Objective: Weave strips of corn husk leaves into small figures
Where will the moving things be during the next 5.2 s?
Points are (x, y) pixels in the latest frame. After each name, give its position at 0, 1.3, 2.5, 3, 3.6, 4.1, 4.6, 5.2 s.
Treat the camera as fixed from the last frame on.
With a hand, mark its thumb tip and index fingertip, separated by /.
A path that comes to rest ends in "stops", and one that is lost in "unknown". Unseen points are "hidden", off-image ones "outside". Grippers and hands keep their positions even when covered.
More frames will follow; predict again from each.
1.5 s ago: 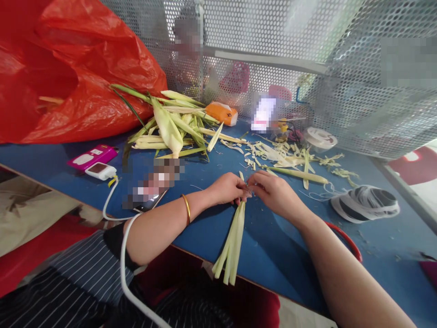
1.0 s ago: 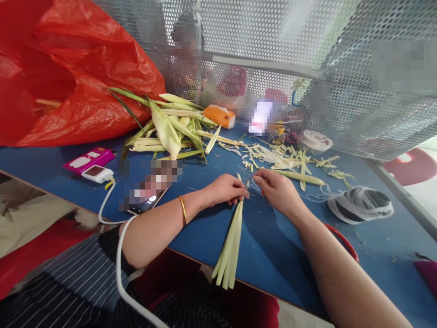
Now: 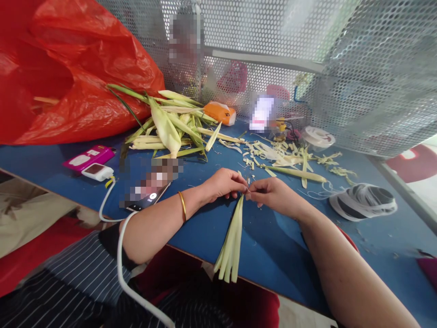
bundle of pale green corn husk strips: (235, 229) (231, 222) (230, 216) (228, 215) (228, 214) (229, 210) (225, 205) (224, 207)
thin white thread: (248, 190) hidden hidden hidden hidden (249, 183) (245, 179) (245, 181)
left hand: (247, 189)/(247, 189) (245, 185)/(242, 187) (242, 182)/(243, 184) (237, 190)/(238, 191) (239, 188)/(239, 191) (245, 184)/(245, 188) (240, 178)/(240, 180) (239, 181)/(239, 182)
right hand: (247, 195)/(248, 202) (248, 188)/(244, 187) (248, 182)/(248, 185) (251, 185)/(247, 183) (247, 183)/(246, 188) (253, 179)/(253, 183) (254, 170)/(256, 175) (248, 176)/(250, 182)

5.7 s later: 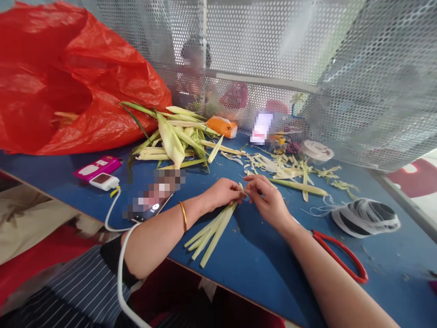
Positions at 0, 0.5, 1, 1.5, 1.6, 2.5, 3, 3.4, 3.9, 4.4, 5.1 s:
bundle of pale green corn husk strips: (221, 224) (220, 225) (220, 224) (220, 222) (221, 222) (221, 220) (224, 218) (224, 218) (222, 212) (223, 217) (223, 221)
left hand: (248, 195)/(242, 198) (251, 199)/(244, 201) (251, 193)/(244, 197) (246, 195)/(244, 194) (245, 196)/(243, 194) (240, 192)/(243, 193) (243, 190)/(244, 192) (242, 190)/(243, 192) (231, 183)/(231, 186) (243, 183)/(237, 186) (246, 184)/(241, 186)
right hand: (248, 188)/(249, 196) (253, 185)/(247, 186) (242, 199)/(245, 202) (243, 204)/(247, 207) (246, 199)/(247, 199) (245, 197)/(241, 191) (247, 196)/(241, 193) (247, 192)/(248, 195) (256, 202)/(256, 206) (245, 190)/(249, 195) (241, 193)/(242, 196)

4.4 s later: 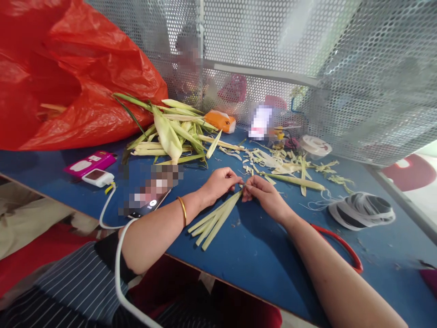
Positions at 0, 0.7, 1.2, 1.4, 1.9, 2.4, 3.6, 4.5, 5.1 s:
bundle of pale green corn husk strips: (222, 212) (222, 216) (221, 200) (216, 201) (215, 198) (217, 198) (218, 200) (217, 200) (241, 197)
scissors with red and yellow handles: (318, 230) (318, 230) (318, 230) (318, 230) (305, 233) (305, 229) (252, 229) (275, 218) (282, 224)
thin white thread: (242, 188) (246, 184) (250, 181) (242, 183) (254, 190) (251, 187) hidden hidden hidden
left hand: (242, 178)/(236, 182) (246, 179)/(240, 181) (252, 181)/(245, 183) (249, 176)/(238, 180) (244, 174)/(238, 177) (242, 177)/(240, 179) (234, 175)/(237, 178) (242, 175)/(234, 178) (269, 167)/(256, 171)
right hand: (244, 185)/(249, 190) (240, 188)/(241, 191) (253, 177)/(251, 181) (246, 181)/(245, 185) (316, 243)/(310, 230) (295, 242)/(293, 213) (268, 210)/(233, 216) (263, 216)/(265, 209) (259, 169)/(256, 174)

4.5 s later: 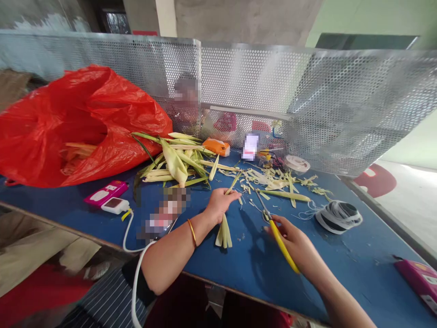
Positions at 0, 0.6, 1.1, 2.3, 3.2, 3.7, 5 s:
bundle of pale green corn husk strips: (225, 217) (244, 212) (244, 210) (265, 180) (248, 190) (256, 192) (252, 195)
left hand: (243, 194)/(236, 197) (263, 185)/(254, 189) (242, 181)/(250, 182) (261, 187)/(276, 211) (260, 193)/(268, 200) (261, 194)/(269, 200) (261, 192)/(261, 193)
right hand: (264, 227)/(265, 221) (256, 188)/(254, 191) (268, 188)/(263, 179) (269, 182)/(269, 197) (275, 179)/(276, 183) (263, 189)/(265, 192) (260, 195)/(255, 193)

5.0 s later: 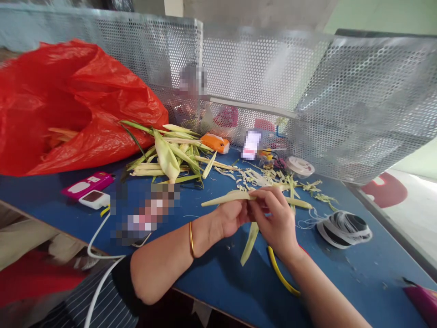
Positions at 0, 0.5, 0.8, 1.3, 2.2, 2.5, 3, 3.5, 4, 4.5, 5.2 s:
bundle of pale green corn husk strips: (246, 200) (239, 197) (237, 192) (240, 192) (251, 205) (236, 189) (237, 190) (253, 196) (249, 197) (259, 199) (253, 196)
left hand: (257, 197)/(256, 198) (249, 185)/(257, 182) (247, 181)/(253, 179) (248, 183)/(257, 184) (265, 199)/(266, 207) (242, 177)/(252, 182) (242, 178)/(254, 182) (252, 183)/(265, 193) (244, 178)/(255, 185) (264, 193)/(262, 211) (259, 197)/(261, 210)
right hand: (255, 201)/(250, 198) (250, 203)/(250, 193) (247, 199)/(248, 209) (262, 198)/(262, 205) (258, 204)/(257, 207) (249, 212)/(237, 213) (243, 213)/(230, 207) (267, 189)/(266, 193) (254, 195)/(249, 198) (266, 195)/(263, 195) (264, 197)/(261, 193)

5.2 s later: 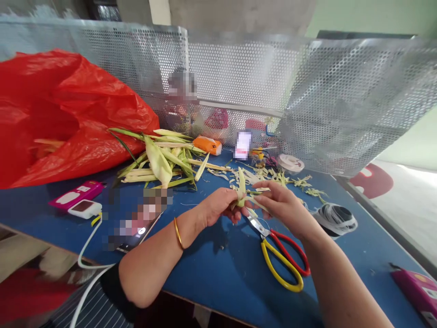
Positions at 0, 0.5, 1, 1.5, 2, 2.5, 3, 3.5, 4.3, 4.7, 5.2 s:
bundle of pale green corn husk strips: (242, 195) (243, 198) (250, 207) (248, 201) (250, 204) (248, 206) (243, 206) (247, 209) (252, 217) (259, 237) (261, 235)
left hand: (248, 196)/(251, 209) (243, 195)/(248, 202) (249, 203)/(255, 214) (245, 201)/(258, 209) (249, 194)/(255, 210) (249, 194)/(256, 214) (250, 184)/(253, 213) (260, 209)/(256, 215) (263, 223)/(247, 230) (274, 233)/(256, 246) (275, 226)/(253, 237)
right hand: (252, 195)/(250, 192) (252, 197)/(250, 198) (272, 181)/(265, 182) (260, 194)/(257, 199) (260, 197)/(258, 202) (256, 200)/(254, 202) (250, 203)/(245, 202) (247, 202)/(249, 208) (246, 200)/(249, 204) (244, 205)/(251, 211) (250, 191)/(255, 200)

